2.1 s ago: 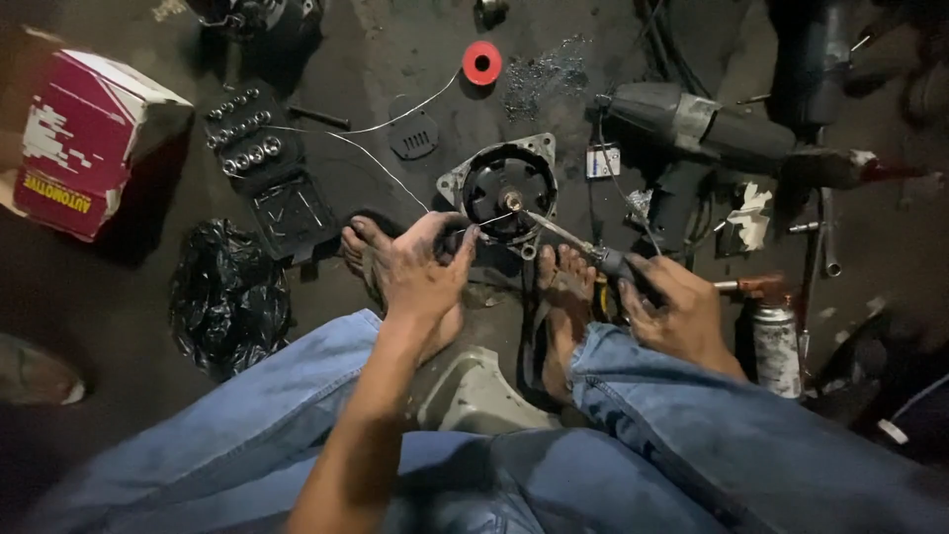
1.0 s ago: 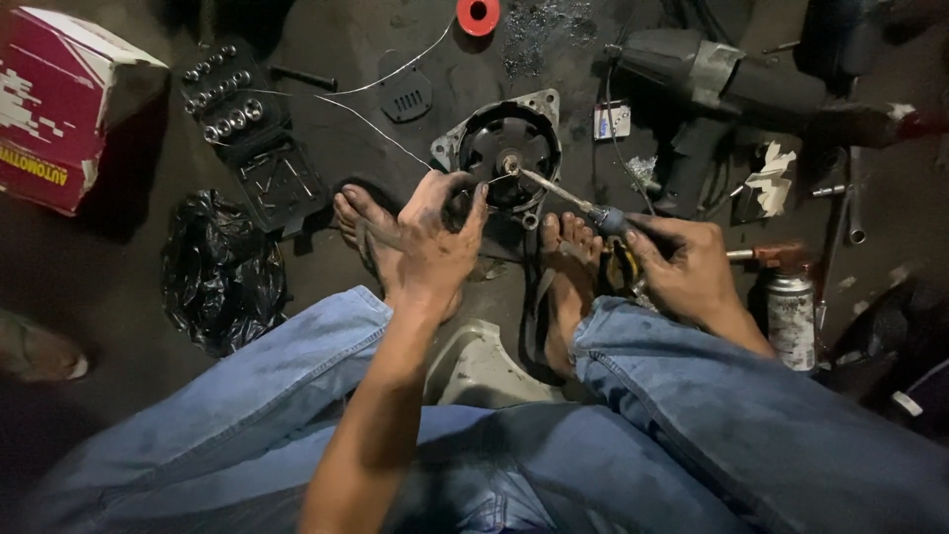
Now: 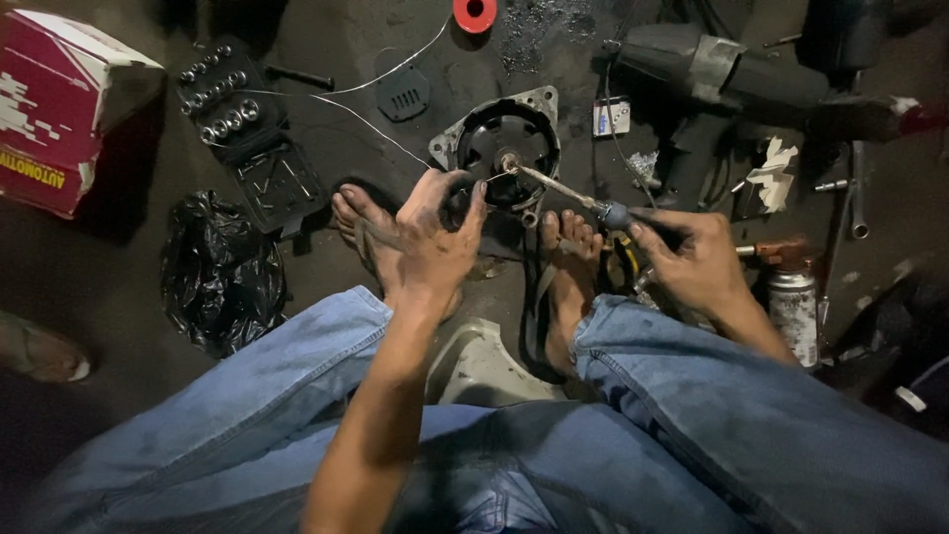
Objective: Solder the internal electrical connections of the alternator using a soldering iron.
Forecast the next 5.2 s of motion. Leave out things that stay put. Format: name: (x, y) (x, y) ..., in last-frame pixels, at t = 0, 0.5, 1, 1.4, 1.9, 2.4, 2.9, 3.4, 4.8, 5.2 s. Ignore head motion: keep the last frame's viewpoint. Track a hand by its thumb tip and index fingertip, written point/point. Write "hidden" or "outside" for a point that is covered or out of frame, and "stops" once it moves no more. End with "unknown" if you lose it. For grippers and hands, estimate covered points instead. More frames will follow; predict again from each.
soldering iron with blue-gray handle: (609, 214) (607, 212) (609, 212) (609, 210) (607, 210) (610, 209) (610, 212) (608, 210) (617, 194) (616, 200)
left hand: (487, 195)/(473, 182) (488, 190)/(476, 178) (490, 191)/(478, 179) (492, 190)/(479, 178) (494, 190)/(482, 178) (479, 175)/(478, 173) (478, 178)/(479, 179) (482, 177)/(482, 180) (499, 225)/(452, 140) (509, 220)/(472, 120)
right hand: (631, 229)/(628, 224) (636, 230)/(631, 224) (636, 226)/(630, 222) (638, 218)/(633, 231) (635, 219)/(629, 233) (642, 222)/(635, 227) (635, 231)/(634, 218) (638, 221)/(633, 228) (649, 215)/(639, 187) (645, 224)/(637, 193)

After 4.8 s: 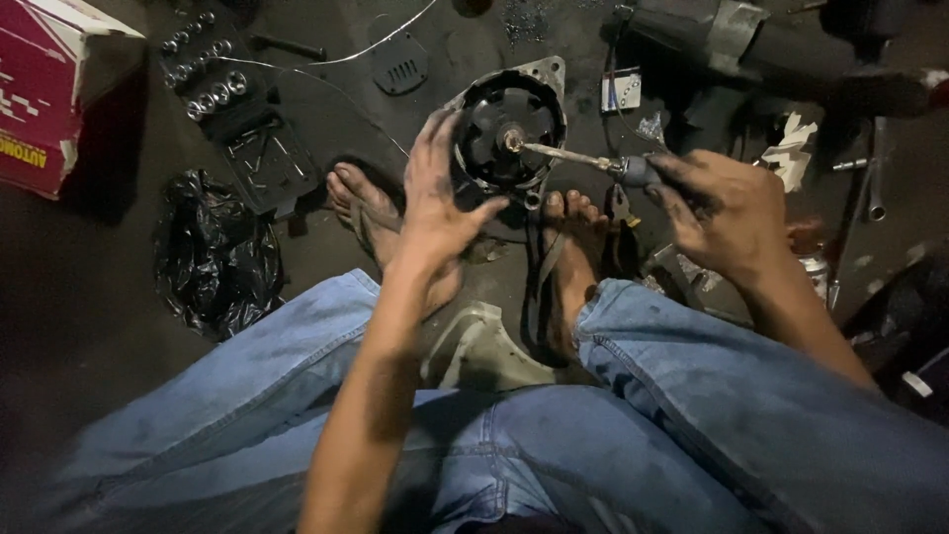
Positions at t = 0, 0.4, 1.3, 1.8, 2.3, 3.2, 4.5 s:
soldering iron with blue-gray handle: (630, 171) (630, 178) (685, 129) (693, 131) stops
alternator housing with rotor: (507, 131) (510, 132) (532, 109) (539, 107) stops
left hand: (506, 204)/(457, 113) (516, 199)/(478, 91) (543, 157)/(528, 53) (541, 156)/(540, 40) (541, 159)/(535, 47) (536, 162)/(538, 53) (551, 150)/(533, 47)
right hand: (663, 194)/(654, 163) (659, 203)/(652, 170) (722, 149)/(711, 135) (728, 144)/(713, 137) (744, 153)/(731, 136) (735, 159)/(740, 132) (711, 187)/(744, 133)

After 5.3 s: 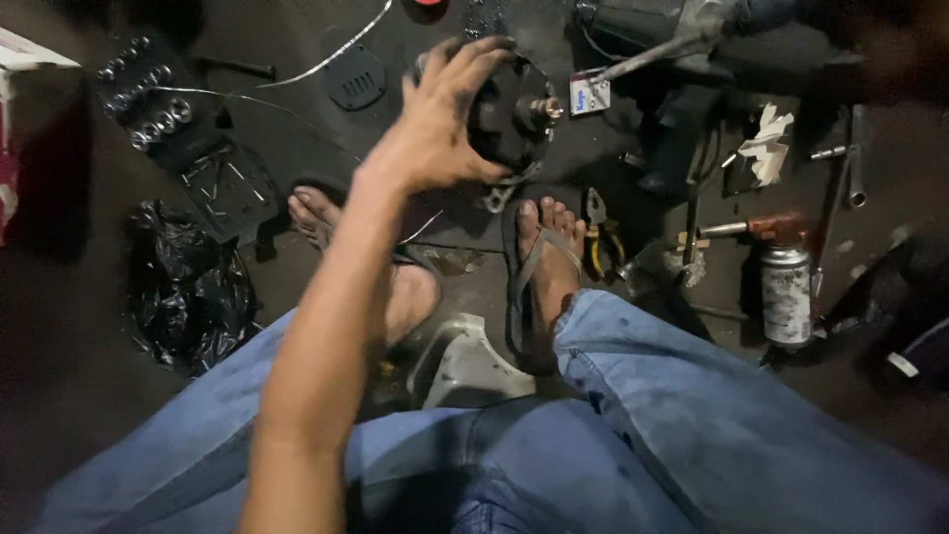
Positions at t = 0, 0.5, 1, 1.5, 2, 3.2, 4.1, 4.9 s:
soldering iron with blue-gray handle: (727, 21) (658, 57) (608, 75) (601, 69) (608, 141) (605, 146) (600, 133) (608, 148)
alternator housing with rotor: (507, 119) (475, 129) (465, 116) (461, 115) (463, 121) stops
left hand: (513, 176)/(509, 48) (455, 185)/(459, 57) (481, 168)/(418, 84) (478, 175)/(425, 79) (481, 193)/(435, 81) stops
right hand: (526, 216)/(542, 199) (525, 233)/(517, 192) (673, 84)/(631, 34) (648, 72)/(623, 24) (656, 168)/(638, 114) (638, 163)/(632, 124) (632, 154)/(614, 105) (661, 167)/(631, 122)

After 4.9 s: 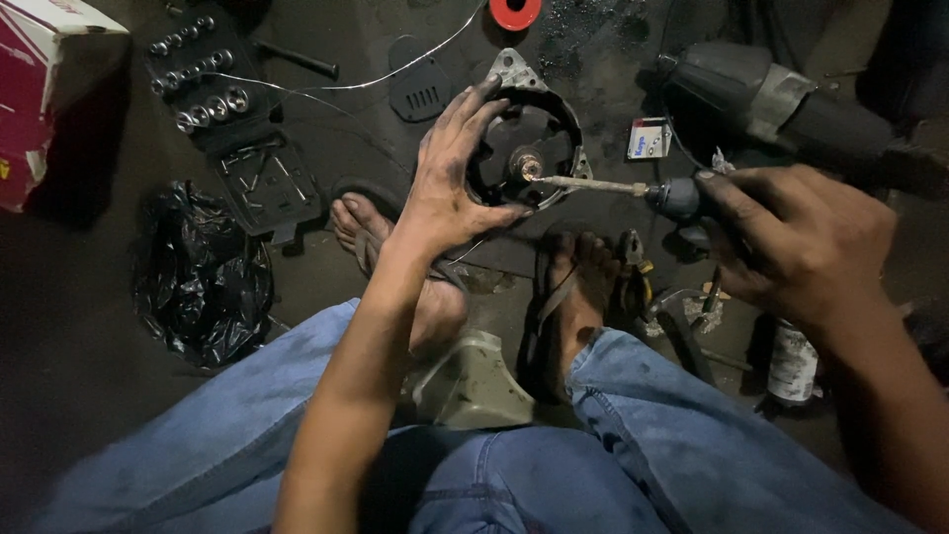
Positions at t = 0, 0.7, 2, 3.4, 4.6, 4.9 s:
soldering iron with blue-gray handle: (670, 196) (663, 201) (644, 227) (710, 208) (640, 179) (644, 174)
alternator housing with rotor: (522, 148) (515, 149) (518, 149) (519, 150) (505, 215) (506, 215)
left hand: (533, 216)/(504, 104) (528, 218)/(496, 106) (517, 213)/(497, 106) (548, 190)/(480, 111) (551, 227)/(478, 200) (551, 227)/(479, 198)
right hand: (720, 224)/(701, 176) (697, 243)/(696, 182) (684, 279)/(668, 235) (734, 237)/(739, 212) (667, 199)/(667, 184) (676, 193)/(676, 174)

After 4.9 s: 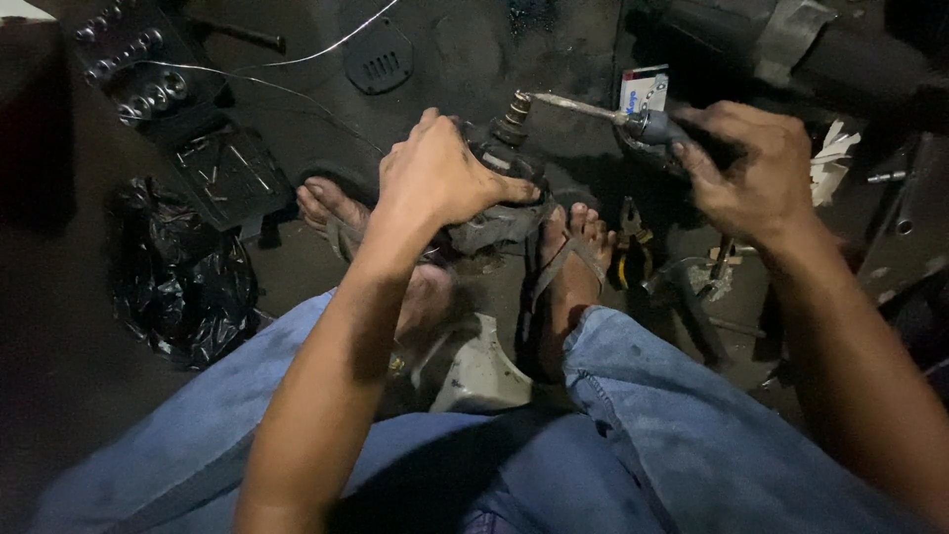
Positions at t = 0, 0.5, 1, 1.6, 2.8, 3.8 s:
soldering iron with blue-gray handle: (645, 126) (643, 128) (642, 125) (642, 123) (643, 120) (687, 108)
left hand: (541, 194)/(462, 166) (540, 194)/(462, 182) (542, 197)/(465, 170) (538, 200)/(463, 161) (516, 209)/(449, 124) (534, 181)/(459, 178)
right hand: (681, 145)/(681, 123) (682, 145)/(675, 137) (679, 141)/(668, 125) (681, 137)/(669, 135) (683, 136)/(669, 111) (725, 131)/(720, 99)

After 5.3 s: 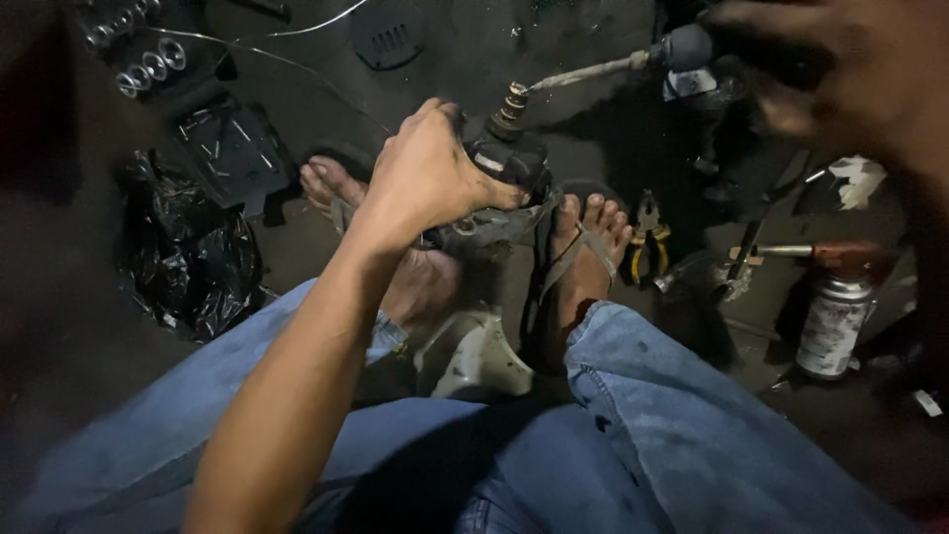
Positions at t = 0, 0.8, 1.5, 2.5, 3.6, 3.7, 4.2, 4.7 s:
soldering iron with blue-gray handle: (679, 49) (652, 21) (666, 106) (664, 109) (666, 134) (666, 141) (657, 156) (651, 158)
alternator housing with rotor: (494, 175) (491, 181) (484, 188) (493, 186) (498, 188) (496, 187) (497, 183) (501, 196)
left hand: (528, 206)/(463, 129) (524, 211)/(455, 116) (517, 214)/(459, 126) (519, 214)/(462, 123) (521, 215)/(467, 122) (521, 215)/(470, 131) (519, 200)/(471, 136) (524, 230)/(474, 122)
right hand: (734, 122)/(715, 52) (558, 230)/(576, 196) (703, 116)/(697, 85) (719, 124)/(696, 109) (714, 186)/(709, 113) (703, 192)/(707, 119) (683, 225)/(699, 141) (711, 216)/(691, 140)

